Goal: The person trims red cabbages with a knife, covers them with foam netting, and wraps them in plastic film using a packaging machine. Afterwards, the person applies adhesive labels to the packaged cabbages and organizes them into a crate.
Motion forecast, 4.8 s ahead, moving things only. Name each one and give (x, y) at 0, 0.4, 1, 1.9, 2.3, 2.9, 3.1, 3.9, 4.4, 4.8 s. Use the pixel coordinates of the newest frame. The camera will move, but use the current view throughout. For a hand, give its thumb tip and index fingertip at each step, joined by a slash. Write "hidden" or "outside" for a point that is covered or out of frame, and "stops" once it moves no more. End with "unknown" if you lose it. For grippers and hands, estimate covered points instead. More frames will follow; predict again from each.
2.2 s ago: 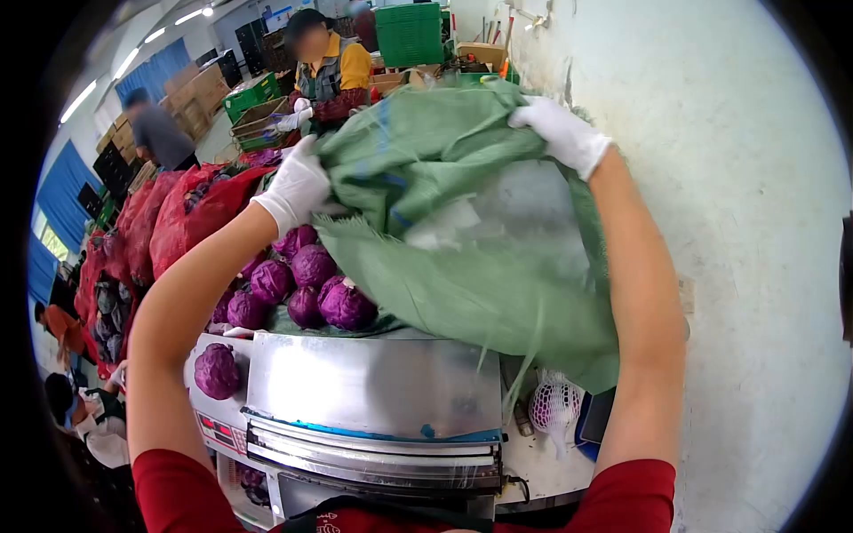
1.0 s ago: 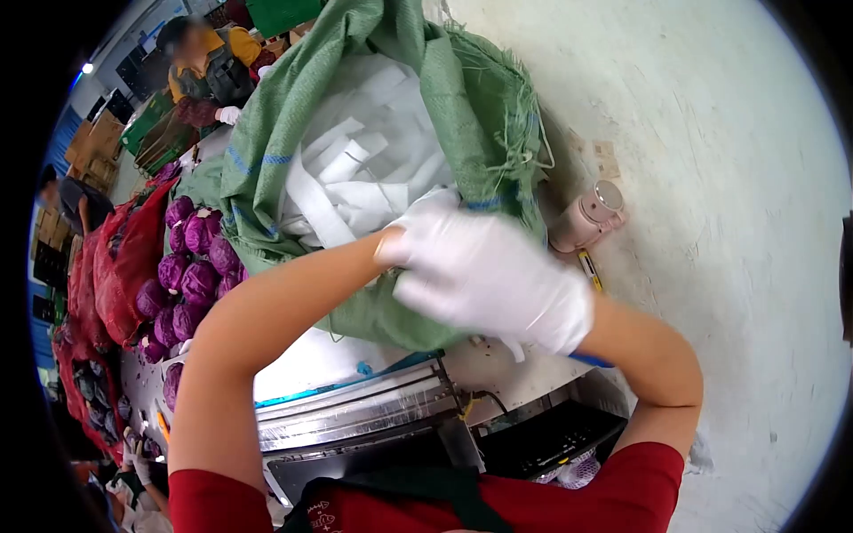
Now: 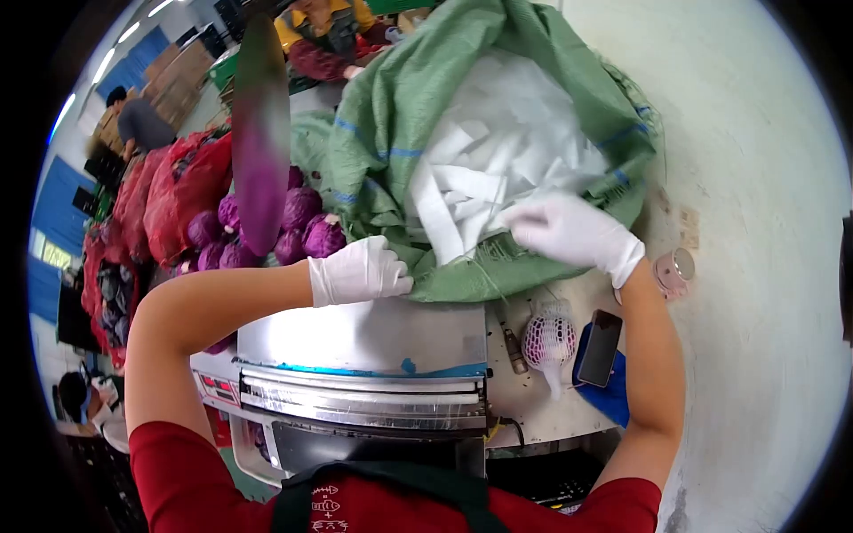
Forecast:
green woven sack: (486, 153) (469, 139) (467, 124) (498, 121) (473, 125) stops
red cabbage: (216, 344) (216, 344) (216, 344) (216, 344) (216, 344) (216, 344) (216, 344) (216, 344) (216, 344) (237, 327)
white foam net sleeve: hidden hidden hidden hidden (545, 224) (301, 466) (254, 464) (207, 411) (208, 328) (228, 317)
left hand: (392, 282)/(410, 274) (377, 292)/(389, 290) (421, 203)/(425, 175) (437, 180)/(438, 182) (263, 278)/(265, 248) (233, 434)/(233, 419) (192, 421)/(193, 413) (196, 431)/(203, 420) (173, 354)/(186, 355) (204, 338)/(208, 336)
right hand: (520, 237)/(510, 235) (394, 189)/(407, 183) (508, 216)/(512, 200) (516, 162)/(529, 158) (531, 139)/(531, 71) (250, 442)/(261, 444) (209, 432)/(219, 436) (200, 402)/(202, 406) (195, 307)/(215, 307) (215, 298)/(218, 305)

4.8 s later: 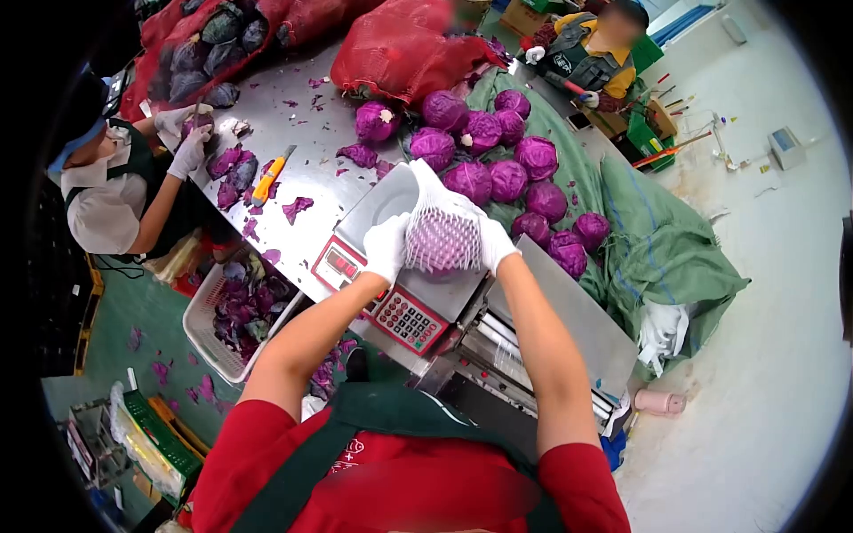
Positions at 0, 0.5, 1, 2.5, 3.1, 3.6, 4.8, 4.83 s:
red cabbage: (441, 245) (415, 349) (495, 413) (583, 341) (593, 344) (593, 344) (521, 443) (522, 442)
white foam net sleeve: (441, 229) (413, 361) (482, 403) (579, 339) (591, 344) (591, 344) (519, 442) (520, 441)
clear plastic film piece: hidden hidden hidden hidden (562, 396) (631, 393) (536, 440) (536, 441)
left hand: (408, 228)/(408, 227) (370, 265)/(422, 294) (495, 359)/(514, 365) (601, 319)/(596, 307) (522, 360)/(548, 368) (605, 348)/(613, 335) (486, 441)/(479, 443) (489, 438)/(481, 443)
right hand: (472, 213)/(455, 215) (464, 354)/(435, 345) (538, 403)/(515, 368) (619, 332)/(606, 323) (603, 413)/(600, 408) (680, 395)/(680, 396) (568, 471)/(553, 459) (564, 476)/(553, 464)

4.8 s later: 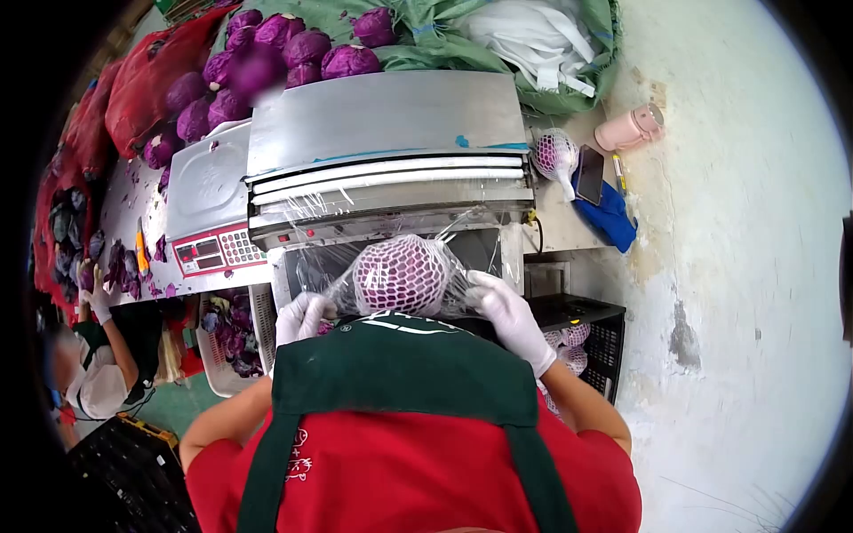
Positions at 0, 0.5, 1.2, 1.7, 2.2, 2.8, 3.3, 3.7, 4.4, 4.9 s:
red cabbage: (400, 277) (402, 317) (325, 388) (430, 388) (529, 436) hidden hidden hidden hidden hidden
white foam net sleeve: (400, 277) (402, 317) (327, 387) (427, 385) (528, 436) hidden hidden hidden hidden hidden
clear plastic film piece: (400, 266) (401, 314) (322, 392) (441, 402) (531, 438) hidden hidden hidden hidden hidden
red cabbage: hidden hidden hidden hidden hidden (154, 169) (170, 170) (208, 177) stops
white foam net sleeve: (229, 125) (229, 125) (229, 125) (229, 125) (229, 125) (229, 125) (229, 125) (229, 125) (204, 119) (173, 113)
left hand: (329, 299)/(335, 310) (343, 328)/(349, 338) (316, 352)/(328, 338) (451, 339)/(463, 332) (470, 355)/(469, 348) (200, 214)/(167, 206) (160, 169)/(151, 169) (204, 189)/(179, 177) (211, 194)/(176, 190) (149, 207)/(152, 197)
right hand: (481, 292)/(471, 280) (457, 322)/(452, 326) (322, 346)/(307, 324) (485, 422)/(477, 383) (548, 436)/(539, 428) (523, 283)/(531, 271) (520, 269)/(527, 269) (551, 115)/(546, 104) (247, 125)/(254, 127) (187, 96)/(179, 97)

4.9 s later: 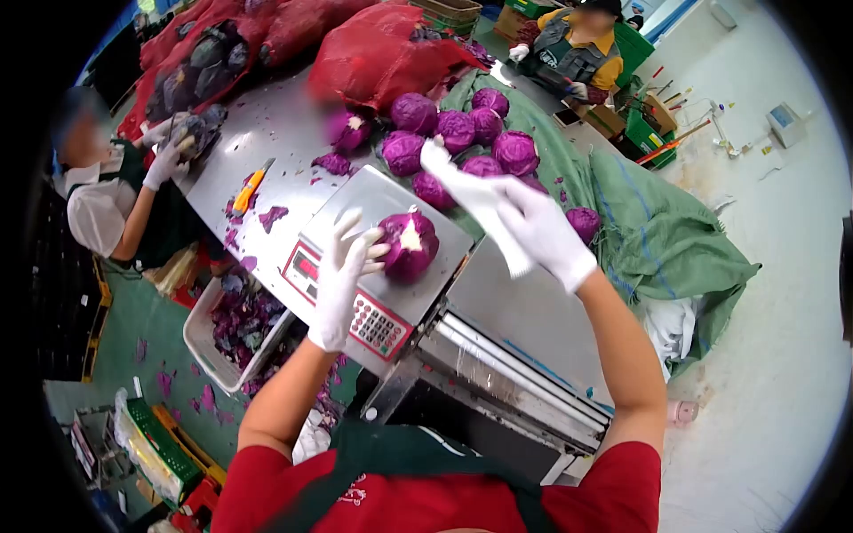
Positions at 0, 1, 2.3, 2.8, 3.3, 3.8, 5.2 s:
red cabbage: (407, 245) (407, 245) (373, 397) (492, 497) (598, 358) (584, 364) (595, 350)
white foam net sleeve: (477, 203) (474, 423) (365, 401) (487, 497) (598, 368) (583, 374) (601, 353)
left hand: (363, 240)/(362, 222) (435, 398)/(435, 391) (320, 340)/(361, 357) (447, 423)/(459, 415) (607, 333)/(607, 312) (590, 340)/(588, 315) (574, 372)/(608, 326)
right hand: (500, 206)/(486, 187) (465, 402)/(463, 403) (410, 351)/(388, 346) (513, 460)/(480, 448) (634, 346)/(616, 329) (614, 350)/(606, 334) (593, 366)/(621, 332)

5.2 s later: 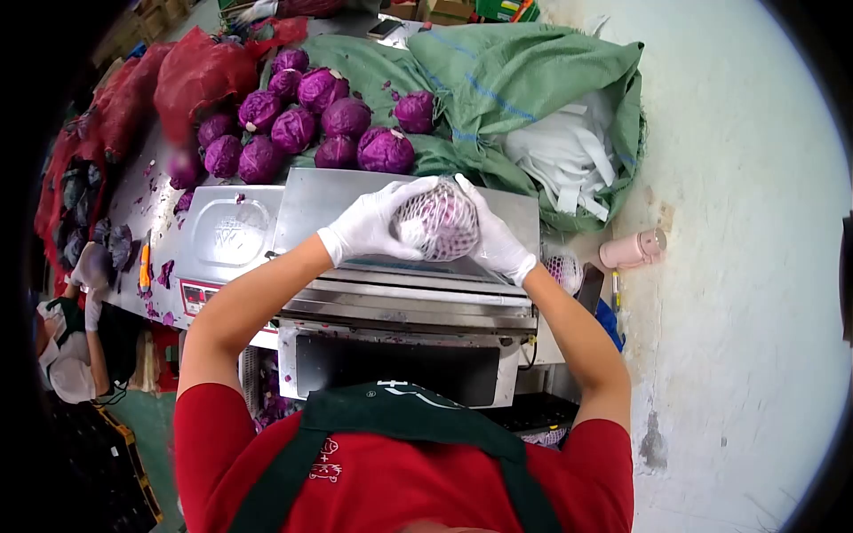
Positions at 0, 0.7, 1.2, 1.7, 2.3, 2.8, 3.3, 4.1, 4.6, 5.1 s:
red cabbage: (439, 221) (420, 375) (424, 405) (405, 423) (407, 479) (508, 466) hidden hidden hidden hidden
white foam net sleeve: (439, 221) (420, 375) (424, 405) (405, 423) (407, 479) (508, 466) hidden hidden hidden hidden
clear plastic film piece: (433, 237) (408, 369) (419, 409) (405, 423) (407, 479) (508, 466) hidden hidden hidden hidden
red cabbage: (260, 159) (260, 159) (260, 159) (260, 159) hidden hidden hidden (259, 148) (224, 179) (223, 241)
left hand: (416, 257)/(431, 188) (398, 364)/(400, 364) (333, 383)/(342, 398) (384, 404)/(384, 402) (443, 431)/(448, 420) (489, 460)/(492, 459) (365, 435)/(365, 418) (279, 152)/(253, 127) (237, 193)/(211, 160) (246, 272)/(227, 241)
right hand: (453, 240)/(459, 186) (453, 386)/(431, 381) (504, 391)/(492, 407) (428, 401)/(414, 399) (451, 508)/(451, 449) (521, 461)/(523, 452) (524, 455)/(538, 445) (510, 389)/(520, 384) (508, 386)/(519, 381) (554, 198)/(555, 194)

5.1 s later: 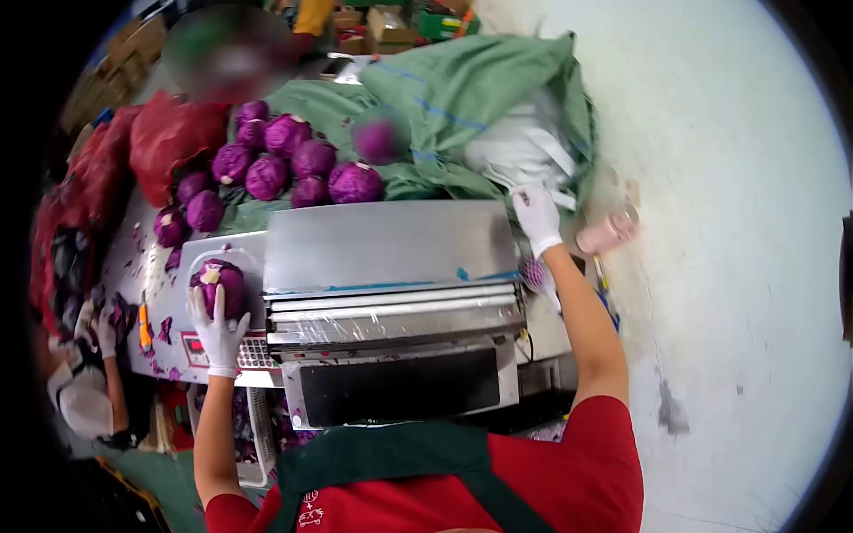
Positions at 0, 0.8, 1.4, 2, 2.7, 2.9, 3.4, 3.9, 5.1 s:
red cabbage: (217, 288) (204, 300) (206, 299) (206, 299) (230, 289) (221, 311) (240, 417) (396, 390) (410, 254)
white foam net sleeve: hidden (522, 221) (433, 448) (231, 396) (210, 279) (206, 308) (236, 421) (393, 390) (411, 259)
left hand: (243, 314)/(221, 285) (229, 327)/(179, 324) (334, 393)/(324, 371) (236, 346)/(229, 341) (202, 296)/(203, 298) (182, 307)/(194, 295) (194, 360)/(231, 352) (280, 382)/(288, 343) (379, 260)/(365, 221)
right hand: (517, 195)/(517, 192) (599, 170)/(589, 152) (355, 384)/(353, 375) (273, 345)/(276, 342) (221, 255)/(232, 266) (215, 271)/(220, 283) (197, 373)/(207, 382) (388, 387)/(373, 350) (452, 223)/(443, 215)

